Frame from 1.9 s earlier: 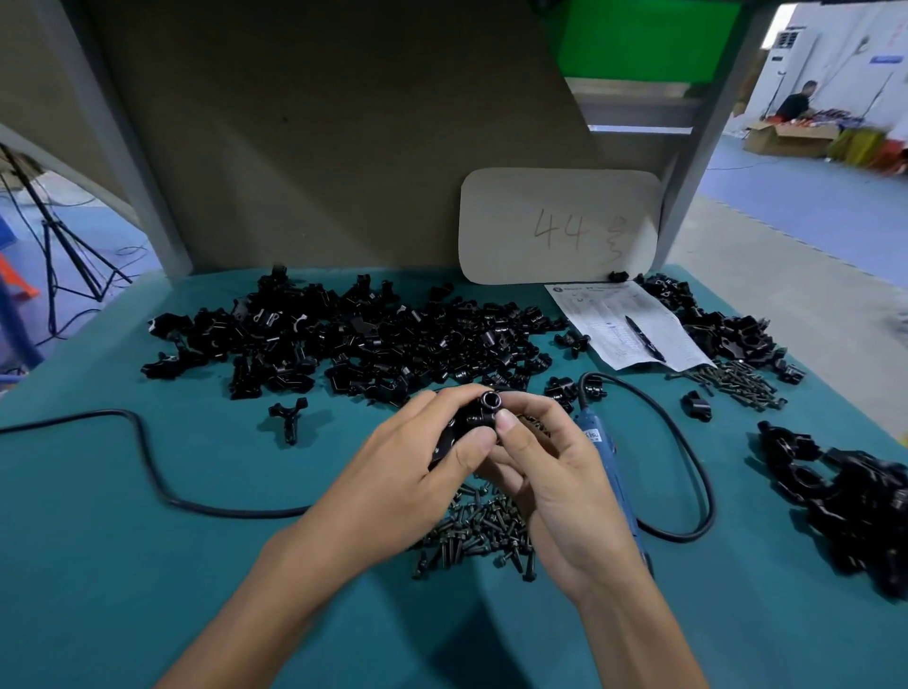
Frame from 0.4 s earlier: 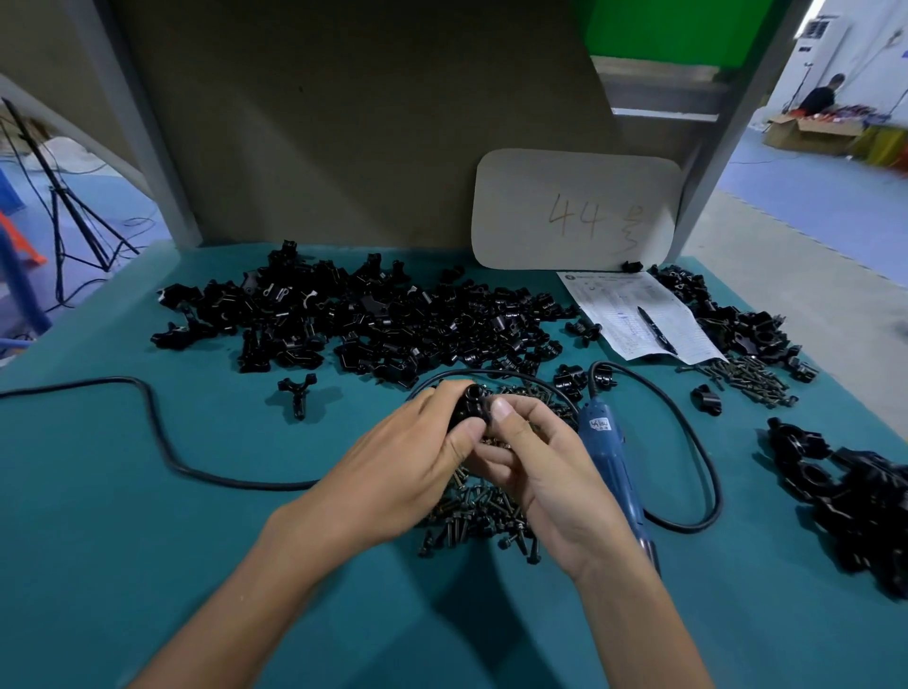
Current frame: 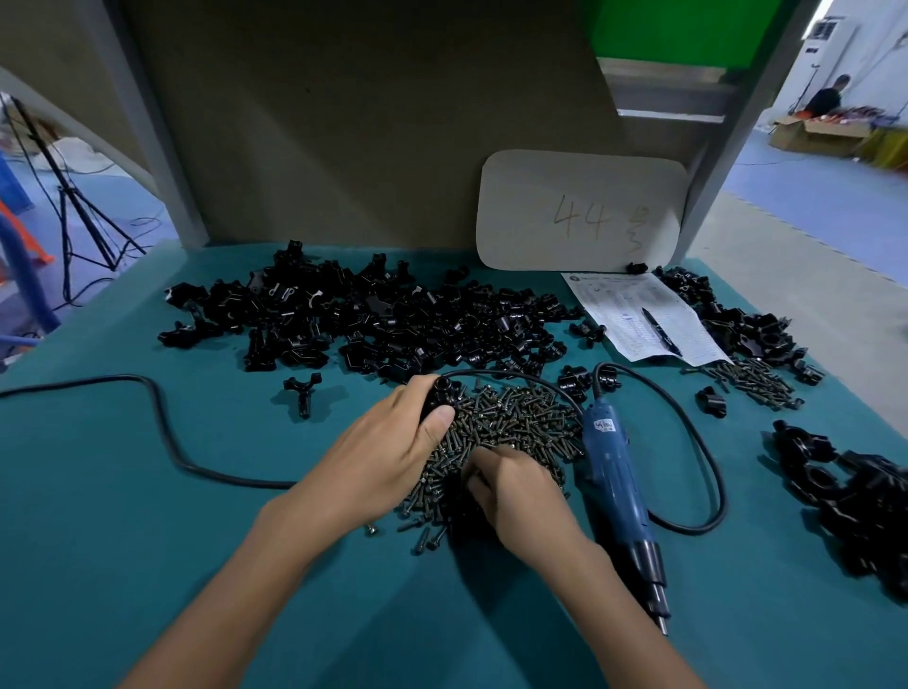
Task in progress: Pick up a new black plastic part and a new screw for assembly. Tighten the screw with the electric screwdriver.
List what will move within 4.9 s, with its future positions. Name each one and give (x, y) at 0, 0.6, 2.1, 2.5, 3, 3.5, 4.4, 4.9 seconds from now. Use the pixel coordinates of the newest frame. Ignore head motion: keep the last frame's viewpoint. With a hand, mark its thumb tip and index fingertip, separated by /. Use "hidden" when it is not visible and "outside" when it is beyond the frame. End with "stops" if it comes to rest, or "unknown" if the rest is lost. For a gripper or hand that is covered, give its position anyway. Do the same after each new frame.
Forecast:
blue electric screwdriver: (621, 493) (621, 493) (621, 493) (621, 493) (621, 493) (634, 496) (594, 426) (587, 427)
black plastic clamp part: (441, 398) (440, 395) (456, 417) (462, 413) (470, 412) (449, 450) (439, 461) (438, 464)
left hand: (452, 409)/(443, 377) (450, 404)/(440, 373) (462, 428)/(458, 394) (473, 422)/(472, 390) (476, 424)/(475, 393) (460, 451)/(457, 427) (453, 458)/(447, 437) (453, 460)/(446, 439)
right hand: (477, 471)/(471, 469) (465, 464)/(463, 461) (475, 406)/(484, 435) (479, 394)/(488, 432) (490, 399)/(507, 437) (605, 455)/(613, 461) (605, 407)/(600, 408) (633, 399)/(592, 394)

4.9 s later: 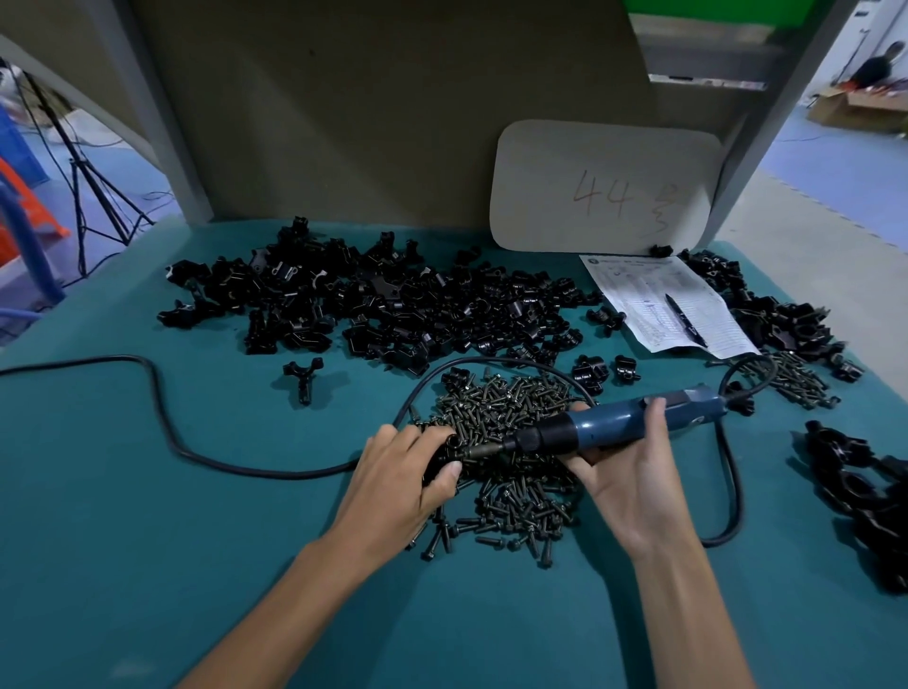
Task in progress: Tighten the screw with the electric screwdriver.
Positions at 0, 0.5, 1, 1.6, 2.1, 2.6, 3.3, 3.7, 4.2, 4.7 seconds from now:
blue electric screwdriver: (603, 426) (599, 426) (602, 425) (605, 419) (598, 422) (598, 423) (599, 426) (597, 425) (596, 425) (679, 467)
black plastic clamp part: (441, 459) (438, 456) (438, 457) (437, 453) (438, 455) (437, 455) (437, 455) (436, 454) (436, 454) (425, 418)
left hand: (457, 456)/(451, 432) (452, 455)/(447, 450) (452, 459)/(440, 461) (452, 457)/(439, 465) (454, 456)/(444, 458) (452, 457)/(442, 460) (452, 464)/(442, 455) (453, 463)/(445, 454) (452, 463)/(443, 454) (444, 425)/(438, 406)
right hand: (655, 396)/(609, 388) (639, 400)/(597, 395) (645, 402)/(600, 398) (611, 397)/(638, 388) (606, 403)/(632, 395) (611, 403)/(656, 400) (632, 404)/(639, 405) (607, 407)/(634, 395) (610, 410)/(635, 407) (644, 454)/(690, 441)

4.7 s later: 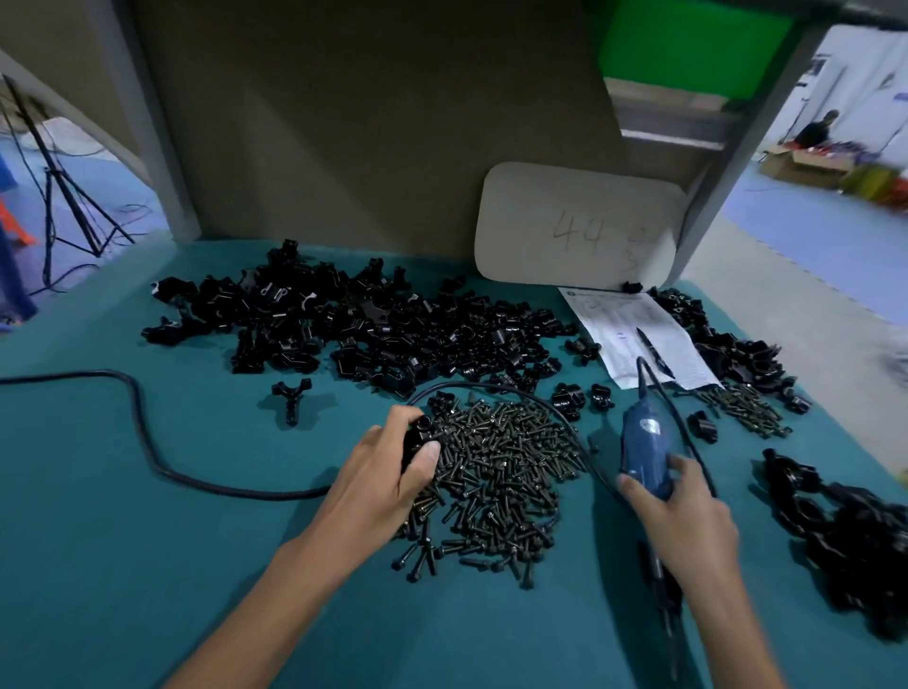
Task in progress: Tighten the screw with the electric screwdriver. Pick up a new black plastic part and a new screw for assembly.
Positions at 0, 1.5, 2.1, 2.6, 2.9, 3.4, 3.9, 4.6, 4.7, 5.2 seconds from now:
black plastic clamp part: (416, 439) (463, 379) (499, 324) (501, 325) (503, 326) (500, 345) (370, 354) (398, 427) (403, 433) (419, 448)
left hand: (435, 446)/(427, 428) (500, 402)/(493, 338) unknown
right hand: (619, 477)/(660, 465) (531, 385)/(514, 325) (580, 350)/(570, 275) unknown

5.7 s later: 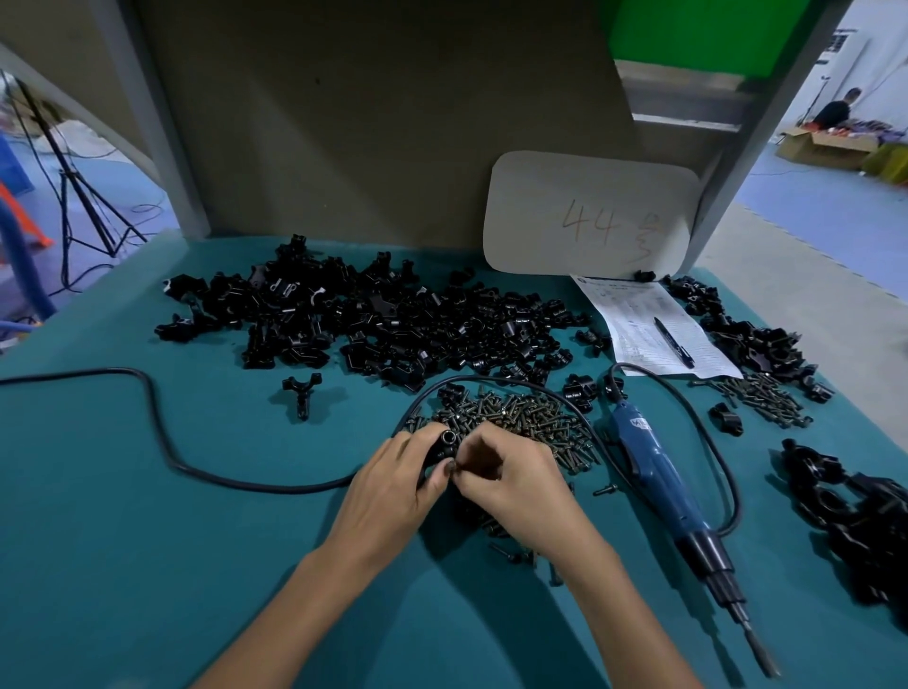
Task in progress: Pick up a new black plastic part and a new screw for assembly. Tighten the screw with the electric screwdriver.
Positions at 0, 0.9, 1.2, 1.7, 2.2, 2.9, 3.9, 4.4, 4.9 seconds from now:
blue electric screwdriver: (671, 497) (671, 497) (671, 497) (671, 497) (678, 483) (604, 431) (599, 434) (592, 437) (590, 437)
dark metal screw: (455, 469) (469, 447) (459, 451) hidden hidden hidden hidden hidden hidden
right hand: (454, 471)/(461, 464) (469, 455)/(473, 448) (464, 455)/(455, 440) (462, 431)/(471, 463) (633, 468)/(660, 444) (649, 396)/(613, 398) (642, 414)/(587, 411) (634, 415)/(587, 411) (630, 415)/(589, 410)

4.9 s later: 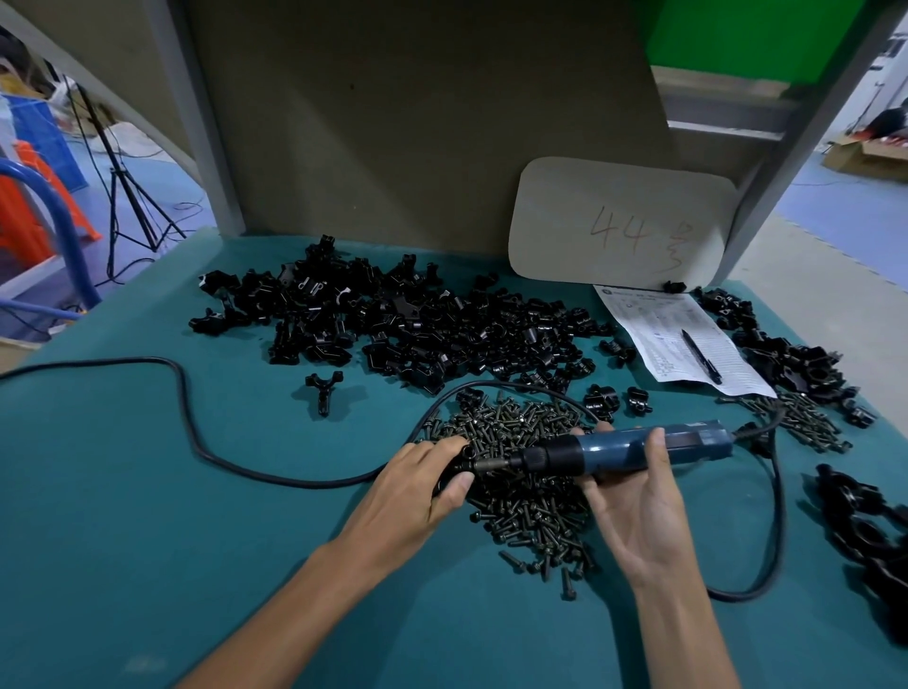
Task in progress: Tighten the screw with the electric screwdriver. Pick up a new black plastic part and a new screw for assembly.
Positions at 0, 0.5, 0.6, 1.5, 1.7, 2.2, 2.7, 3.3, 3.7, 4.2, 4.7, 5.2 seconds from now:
blue electric screwdriver: (610, 450) (612, 451) (612, 451) (715, 411) (765, 427) (672, 466) (700, 518) (700, 518) (700, 518) (683, 496) (681, 458) (616, 446)
black plastic clamp part: (455, 467) (460, 466) (459, 466) (478, 476) (404, 468) (417, 448) (445, 456) (466, 475) (474, 476) (453, 490) (448, 474) (455, 490)
left hand: (469, 469)/(464, 437) (471, 474)/(463, 436) (472, 474)/(467, 438) (484, 445)/(485, 481) (407, 431)/(429, 448) (432, 430)/(445, 448) (464, 453)/(467, 446) (487, 480)/(496, 450) (493, 488)/(496, 454) (477, 501)/(465, 481) (468, 476)/(452, 467) (464, 491)/(449, 483)
right hand: (653, 430)/(610, 422) (658, 429)/(617, 420) (660, 428)/(620, 420) (749, 378)/(754, 372) (724, 379)/(767, 381) (628, 485)/(652, 452) (561, 478)/(556, 470) (495, 456)/(478, 445) (486, 454)/(499, 483) (626, 459)/(666, 440) (703, 423)/(675, 420) (664, 411)/(620, 409)

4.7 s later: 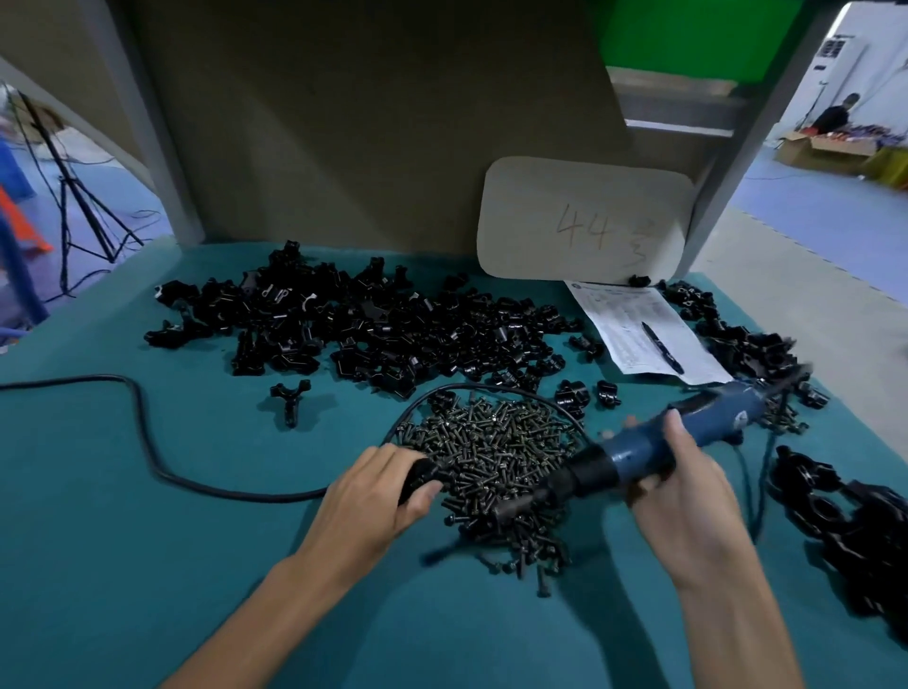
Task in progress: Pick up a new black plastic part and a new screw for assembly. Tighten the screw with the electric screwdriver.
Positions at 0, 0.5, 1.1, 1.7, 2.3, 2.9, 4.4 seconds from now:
blue electric screwdriver: (645, 449) (585, 441) (575, 452) (590, 455) (577, 452) (572, 446) (568, 453)
black plastic clamp part: (420, 479) (427, 494) (433, 520) (428, 509) (434, 518) (433, 506) (434, 507)
left hand: (439, 480)/(424, 472) (437, 496)/(422, 488) (448, 511)/(427, 512) (442, 506)/(421, 508) (445, 518)/(424, 521) (445, 509)/(415, 508) (448, 504)/(417, 508)
right hand: (665, 414)/(640, 412) (629, 403)/(589, 404) (597, 406)/(573, 414) (636, 415)/(607, 425) (619, 413)/(591, 412) (616, 406)/(584, 408) (597, 411)/(582, 418)

